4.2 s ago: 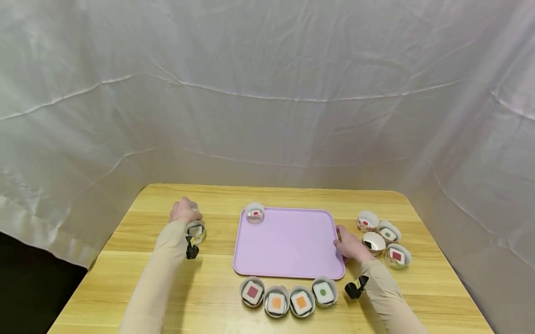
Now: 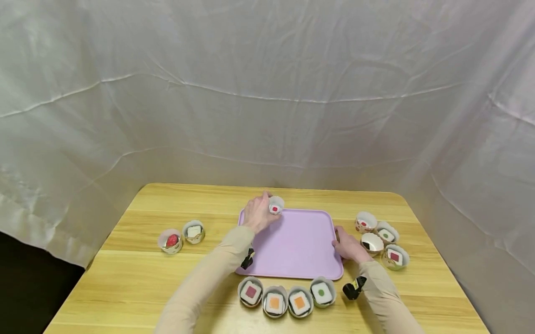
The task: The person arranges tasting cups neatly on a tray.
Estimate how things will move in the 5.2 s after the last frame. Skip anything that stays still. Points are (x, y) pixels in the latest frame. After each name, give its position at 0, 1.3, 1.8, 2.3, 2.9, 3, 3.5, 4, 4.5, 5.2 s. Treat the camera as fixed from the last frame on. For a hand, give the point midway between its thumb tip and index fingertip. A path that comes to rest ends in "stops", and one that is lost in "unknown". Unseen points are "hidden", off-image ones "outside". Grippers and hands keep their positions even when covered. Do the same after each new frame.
left hand: (277, 206) (280, 213) (280, 214) (277, 215) (278, 214) (278, 214) (278, 213) (276, 212) (267, 204) (244, 212)

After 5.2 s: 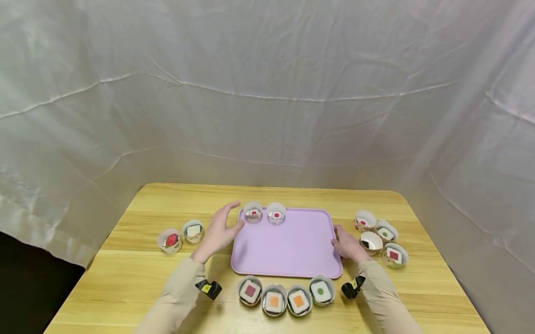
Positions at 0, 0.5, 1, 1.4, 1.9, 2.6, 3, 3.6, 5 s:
paper cup with pale-centered sushi: (194, 232) (194, 232) (194, 232) (194, 232) (193, 232) (193, 232) (193, 231) (194, 226) (216, 216)
left hand: (243, 212) (215, 215) (197, 220) (195, 223) (196, 226) (195, 229) (194, 228) (191, 221) (220, 215)

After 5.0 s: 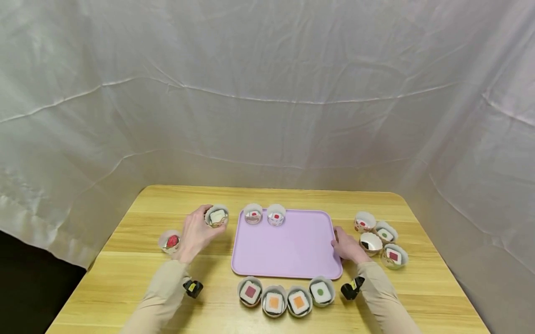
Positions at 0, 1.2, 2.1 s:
paper cup with pale-centered sushi: (217, 217) (258, 210) (280, 202)
left hand: (221, 216) (262, 210) (283, 202)

